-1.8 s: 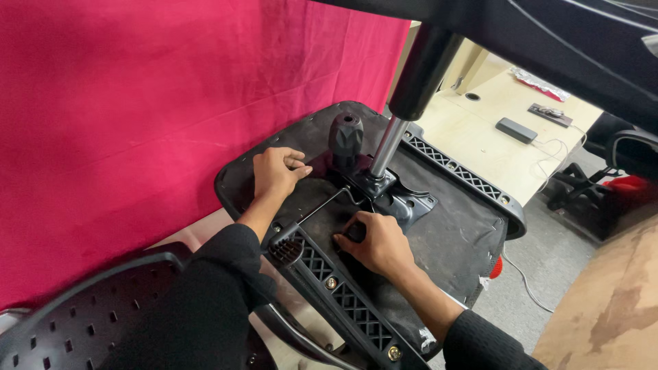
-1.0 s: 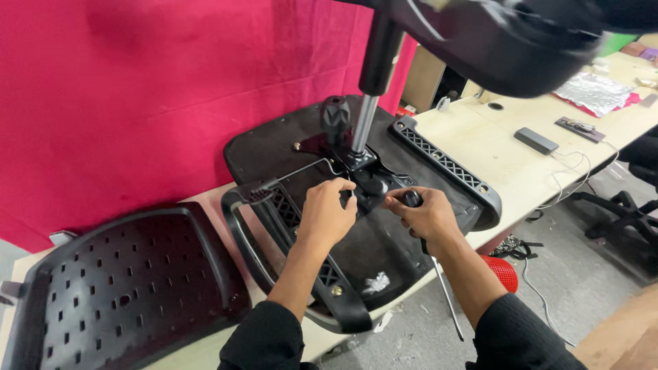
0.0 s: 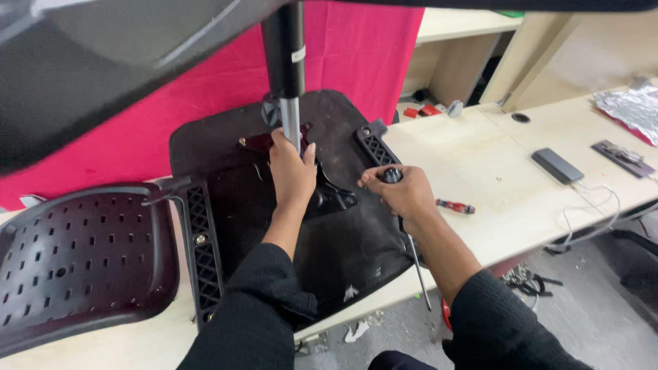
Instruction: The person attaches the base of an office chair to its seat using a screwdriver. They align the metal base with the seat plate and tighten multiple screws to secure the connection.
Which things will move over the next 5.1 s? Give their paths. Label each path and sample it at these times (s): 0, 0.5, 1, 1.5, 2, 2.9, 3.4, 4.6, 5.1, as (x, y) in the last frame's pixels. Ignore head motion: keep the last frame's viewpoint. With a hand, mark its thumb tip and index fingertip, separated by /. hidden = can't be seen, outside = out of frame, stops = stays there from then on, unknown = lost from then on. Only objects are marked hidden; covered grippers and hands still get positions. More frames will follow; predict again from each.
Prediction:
black chair seat with armrests: (293, 206) (323, 188) (328, 180) stops
wheeled chair base with column and plate: (285, 57) (305, 49) (309, 52) (309, 51) (312, 48) (311, 53) stops
black-handled screwdriver: (407, 232) (399, 180) (367, 133) (377, 152) (380, 153) (370, 135) stops
brass screw: (360, 183) (357, 155) (322, 110) (319, 117) (320, 121) (324, 120) hidden hidden hidden
left hand: (312, 145)/(289, 131) (322, 144)/(305, 134) (326, 146)/(309, 135) stops
right hand: (365, 178)/(364, 182) (354, 162)/(356, 162) (322, 112)/(329, 110) (320, 120)/(328, 117) (319, 123)/(326, 119) (326, 123)/(327, 119) (324, 128)/(331, 118) stops

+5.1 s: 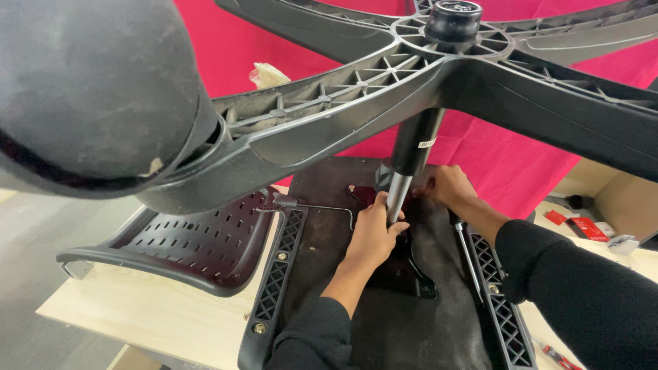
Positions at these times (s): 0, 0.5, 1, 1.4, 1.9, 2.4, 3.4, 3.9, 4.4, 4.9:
wheeled chair base with column and plate: (416, 141) (415, 141) (415, 141) (419, 143) (418, 140) (401, 133) stops
black-handled screwdriver: (459, 228) (459, 228) (459, 228) (459, 228) (459, 228) (459, 228) (418, 244) (415, 236) stops
brass screw: (352, 188) (352, 188) (352, 188) (352, 188) (352, 188) hidden hidden (349, 179) (354, 183) (336, 181)
left hand: (406, 224)/(395, 208) (406, 225)/(394, 211) (405, 225)/(393, 207) (408, 226)/(395, 208) (406, 225)/(395, 207) (381, 212)/(377, 183) (342, 180)/(344, 182) (345, 177)/(350, 176) (350, 181)/(339, 175) (339, 182)/(340, 167)
right hand: (414, 193)/(430, 190) (417, 196)/(423, 187) (411, 185)/(419, 183) (415, 184)/(421, 189) (413, 186)/(411, 184) (419, 190)/(421, 182) (412, 249)/(415, 226) stops

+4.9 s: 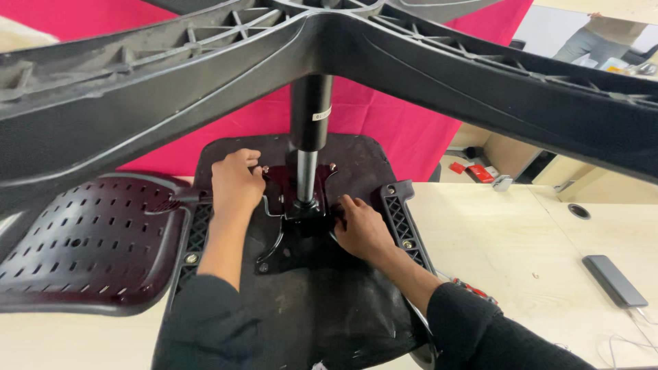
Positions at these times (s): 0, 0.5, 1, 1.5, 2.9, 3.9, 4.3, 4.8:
black chair seat with armrests: (300, 242) (300, 242) (300, 242) (300, 242) (261, 272) (275, 269) stops
black-handled screwdriver: (338, 214) (336, 314) outside outside outside outside outside outside
brass screw: (170, 327) (170, 327) (170, 327) (166, 327) hidden (239, 267) (248, 281) (251, 278)
left hand: (256, 169)/(254, 153) (160, 324)/(162, 310) outside/(118, 369) (151, 324)/(124, 307) (209, 302)/(216, 271) (238, 271)/(240, 271) (250, 281)/(252, 275) (258, 280)/(253, 277)
right hand: (338, 222)/(340, 203) (284, 267)/(294, 261) outside outside/(127, 341) outside outside outside outside

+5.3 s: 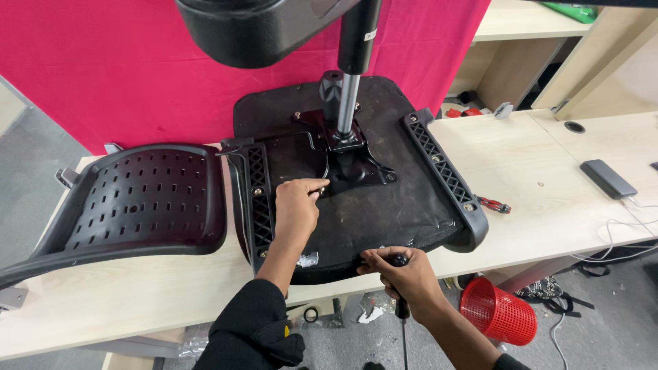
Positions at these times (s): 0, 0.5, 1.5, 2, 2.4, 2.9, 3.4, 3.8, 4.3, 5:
black-handled screwdriver: (403, 311) (408, 312) (430, 236) (428, 230) (435, 231) (443, 220) (449, 219) (449, 217) (449, 212) (456, 222)
left hand: (320, 192)/(329, 177) (308, 186)/(316, 152) (327, 183)/(307, 157) (320, 184)/(305, 155) (324, 192)/(309, 164) (328, 192)/(312, 169) (329, 191)/(315, 170) stops
right hand: (369, 253)/(363, 258) (369, 250)/(364, 259) (391, 187)/(395, 169) (391, 187)/(394, 166) (390, 190)/(391, 169) (397, 172)/(406, 175) (388, 174)/(391, 169) stops

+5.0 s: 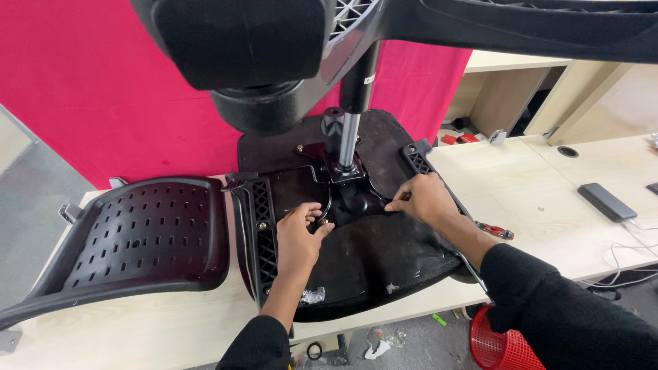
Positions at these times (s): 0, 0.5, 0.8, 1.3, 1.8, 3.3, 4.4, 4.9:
black-handled screwdriver: (461, 255) (461, 257) (457, 252) (447, 249) (439, 246) (437, 237) (440, 243) (443, 240)
left hand: (332, 227)/(319, 207) (337, 230)/(327, 213) (336, 229)/(327, 216) (336, 225)/(327, 215) (399, 207)/(393, 202) (391, 204)/(395, 201) (395, 207)/(393, 197) (403, 209)/(389, 190)
right hand: (390, 210)/(398, 202) (393, 208)/(397, 203) (393, 210)/(391, 202) (385, 206)/(397, 209) (399, 203)/(396, 195) (395, 200)/(389, 197) (394, 203)/(389, 196) (403, 201)/(394, 192)

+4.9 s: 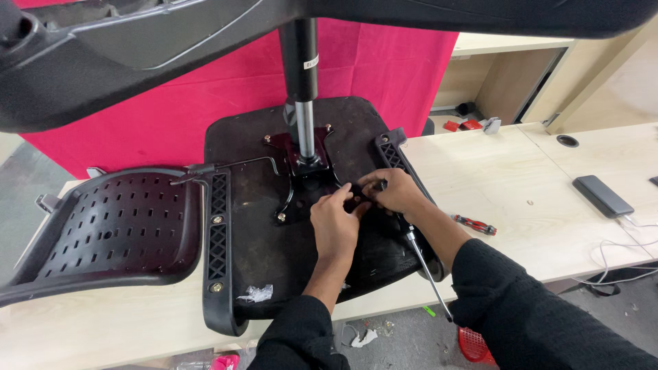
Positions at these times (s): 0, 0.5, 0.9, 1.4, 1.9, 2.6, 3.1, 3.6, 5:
black-handled screwdriver: (409, 235) (403, 233) (415, 187) (394, 173) (297, 183) (268, 177) (273, 169) (278, 163) (269, 165)
brass screw: (282, 217) (282, 217) (282, 217) (282, 217) (270, 231) (272, 228) (268, 228) (273, 225) (273, 223)
left hand: (362, 203)/(348, 184) (350, 204)/(352, 180) (355, 201)/(348, 184) (288, 221)/(281, 204) (283, 224)/(278, 215) (282, 224)/(276, 213) (284, 221)/(279, 211) stops
right hand: (368, 195)/(359, 185) (366, 185)/(367, 182) (418, 120)/(426, 122) (408, 145)/(417, 116) (312, 155)/(314, 121) (256, 152)/(273, 109) (271, 133)/(265, 96) (258, 125)/(276, 89) (241, 116)/(241, 89)

